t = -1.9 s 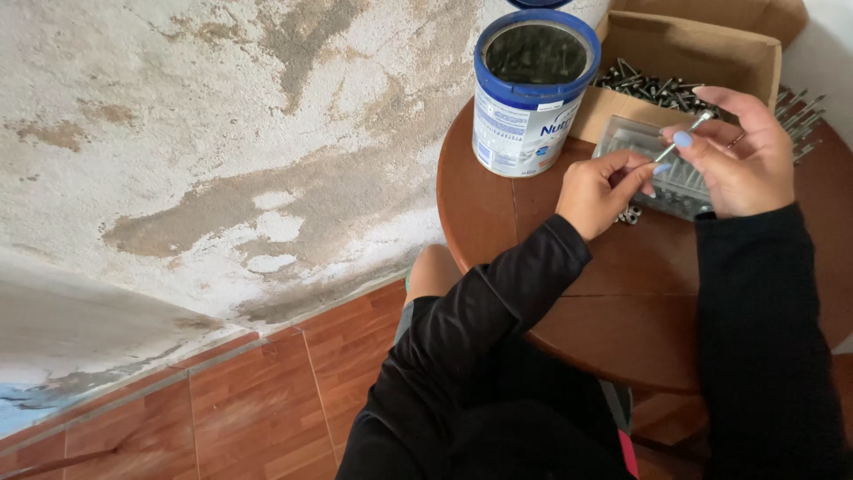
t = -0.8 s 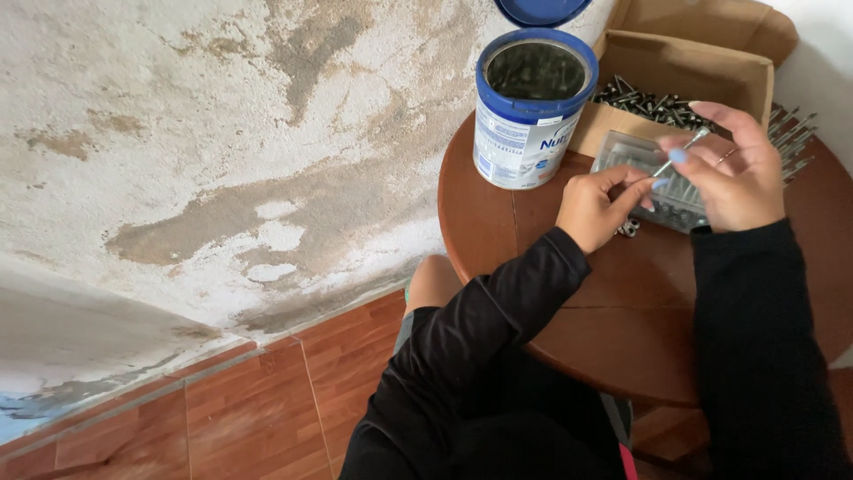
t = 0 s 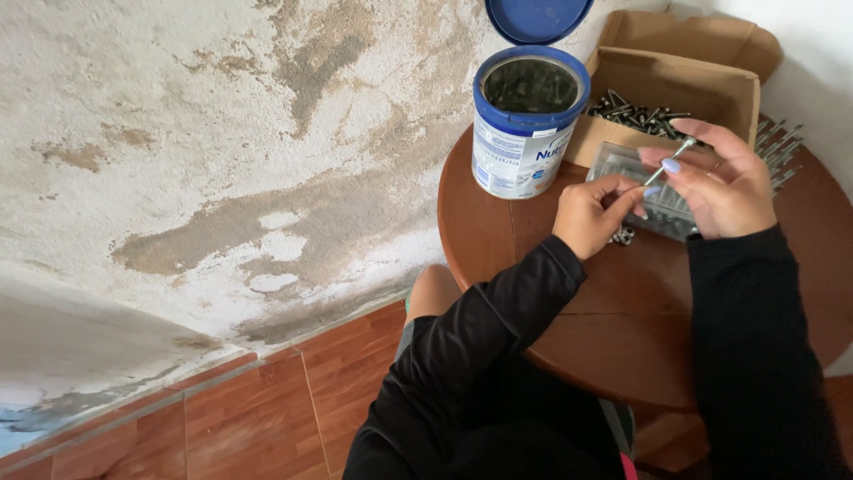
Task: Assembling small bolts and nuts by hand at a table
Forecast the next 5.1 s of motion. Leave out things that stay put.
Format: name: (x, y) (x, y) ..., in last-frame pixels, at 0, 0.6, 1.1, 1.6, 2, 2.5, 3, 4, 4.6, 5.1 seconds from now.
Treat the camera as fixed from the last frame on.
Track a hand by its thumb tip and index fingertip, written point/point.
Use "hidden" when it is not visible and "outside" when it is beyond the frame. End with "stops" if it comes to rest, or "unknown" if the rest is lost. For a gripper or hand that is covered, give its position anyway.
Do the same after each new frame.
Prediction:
right hand: (668, 167)/(673, 125) (659, 173)/(680, 119) (650, 176)/(679, 120) (661, 175)/(671, 123) (662, 172)/(669, 124) (650, 171)/(679, 121) (654, 169)/(682, 115) (652, 167)/(677, 118) (659, 171)/(677, 117) (673, 166)/(680, 115)

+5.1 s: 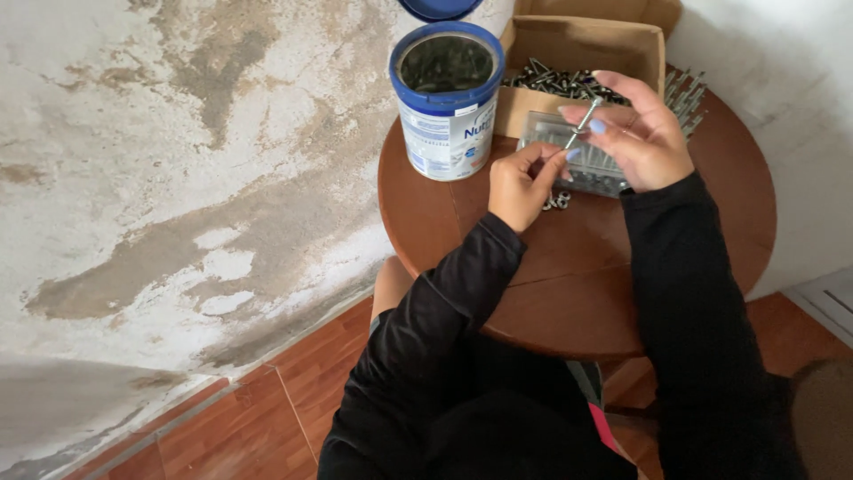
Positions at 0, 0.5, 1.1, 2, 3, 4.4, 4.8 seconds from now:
right hand: (594, 130)/(593, 79) (573, 142)/(584, 95) (570, 141)/(580, 91) (587, 132)/(582, 87) (569, 142)/(579, 100) (566, 147)/(575, 90) (562, 148)/(573, 95)

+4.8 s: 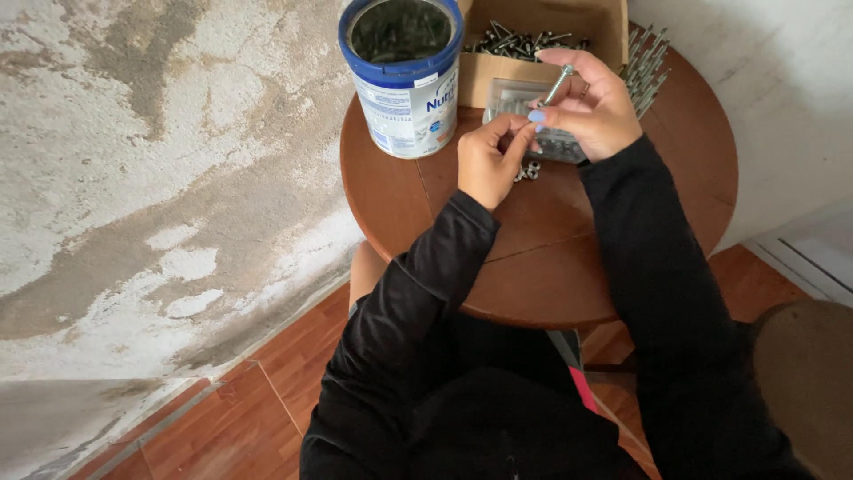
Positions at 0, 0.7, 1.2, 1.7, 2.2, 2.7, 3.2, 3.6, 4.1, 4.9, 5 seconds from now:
long silver bolt: (552, 93) (552, 91) (543, 90) (542, 88) (552, 92) (542, 95) (537, 99) stops
small steel nut: (541, 107) hidden hidden (533, 107) (533, 106) (533, 105) (527, 109) (522, 115) (528, 110) (524, 112) (519, 112)
left hand: (532, 125)/(536, 135) (533, 125)/(533, 139) (526, 123)/(530, 135) (526, 121)/(529, 139) (531, 123)/(534, 131) (530, 125)/(526, 123) (536, 124)/(521, 98) (535, 120)/(523, 108) (532, 122)/(525, 110) (532, 119)/(519, 113) (529, 121)/(517, 114)
right hand: (532, 116)/(540, 57) (529, 115)/(537, 62) (536, 113)/(535, 54) (543, 108)/(531, 58) (530, 114)/(541, 56) (534, 95)/(550, 74) (530, 98)/(545, 87) (529, 101)/(544, 69) (533, 100)/(549, 40) (529, 104)/(561, 32) (531, 101)/(565, 39)

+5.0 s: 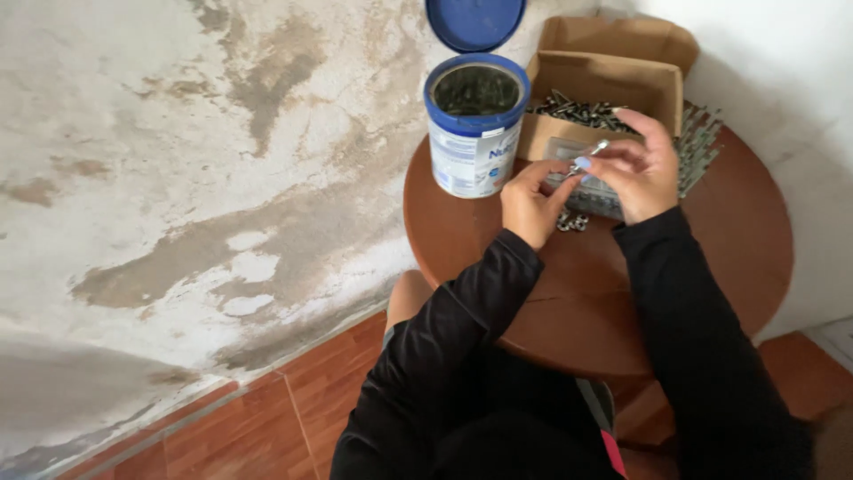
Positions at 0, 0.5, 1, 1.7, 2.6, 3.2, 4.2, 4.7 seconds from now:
right hand: (585, 160)/(622, 110) (586, 158)/(624, 106) (579, 159)/(615, 116) (581, 160)/(614, 119) (586, 156)/(614, 116) (577, 160)/(618, 120) (584, 160)/(599, 153) (582, 161)/(602, 152)

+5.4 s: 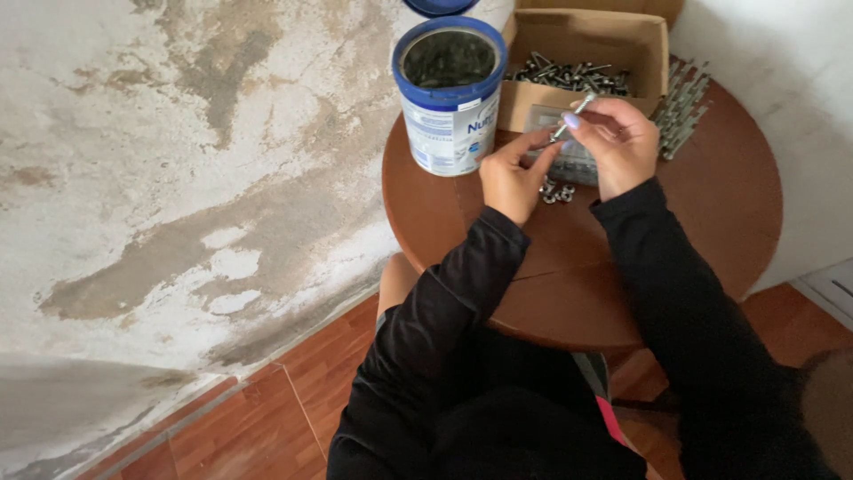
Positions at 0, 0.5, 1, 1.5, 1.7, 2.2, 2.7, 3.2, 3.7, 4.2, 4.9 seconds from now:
long silver bolt: (572, 116) (574, 118) (574, 120) (568, 114) (572, 118) (581, 115) (601, 100) (776, 87) (735, 134) (716, 131) (699, 132)
small steel nut: (554, 137) (552, 138) (556, 137) (556, 139) (561, 143) (566, 146) (568, 144) (570, 146) (566, 147) (563, 142) (551, 146)
left hand: (563, 145)/(554, 134) (558, 143)/(549, 132) (560, 147)/(551, 138) (565, 149)/(552, 140) (569, 150)/(557, 144) (576, 148)/(566, 140) (576, 152)/(566, 141) (575, 154)/(566, 145) (573, 157)/(564, 150) (569, 153)/(561, 145) (557, 153)/(550, 144)
right hand: (565, 120)/(580, 103) (560, 127)/(577, 90) (563, 124)/(585, 99) (563, 126)/(573, 109) (562, 129)/(570, 115) (581, 118)/(572, 107) (596, 112)/(602, 95) (770, 97)/(784, 91) (722, 138)/(735, 127) (712, 134)/(721, 126) (697, 135)/(705, 125)

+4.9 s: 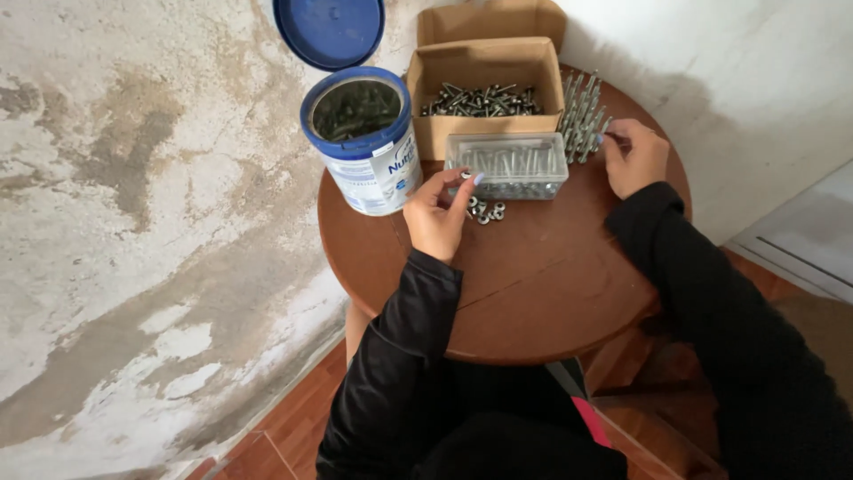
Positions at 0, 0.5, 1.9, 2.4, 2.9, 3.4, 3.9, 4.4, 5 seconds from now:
dark steel bolt with nut: hidden hidden hidden hidden hidden hidden hidden (393, 103) (453, 177)
left hand: (473, 181)/(465, 173) (481, 195)/(472, 186) (483, 204)/(457, 239) (530, 249)/(509, 259) (525, 247)/(515, 253) (528, 241)/(520, 246) (524, 254)/(515, 250) (504, 234)/(493, 242) (470, 175)/(467, 170)
right hand: (602, 137)/(606, 127) (601, 137)/(610, 128) (640, 121)/(646, 121) (452, 133)/(450, 102) (358, 149)/(355, 136) (372, 167)/(375, 157) (352, 119)/(363, 116) (409, 79)/(428, 100) (441, 154)/(489, 163)

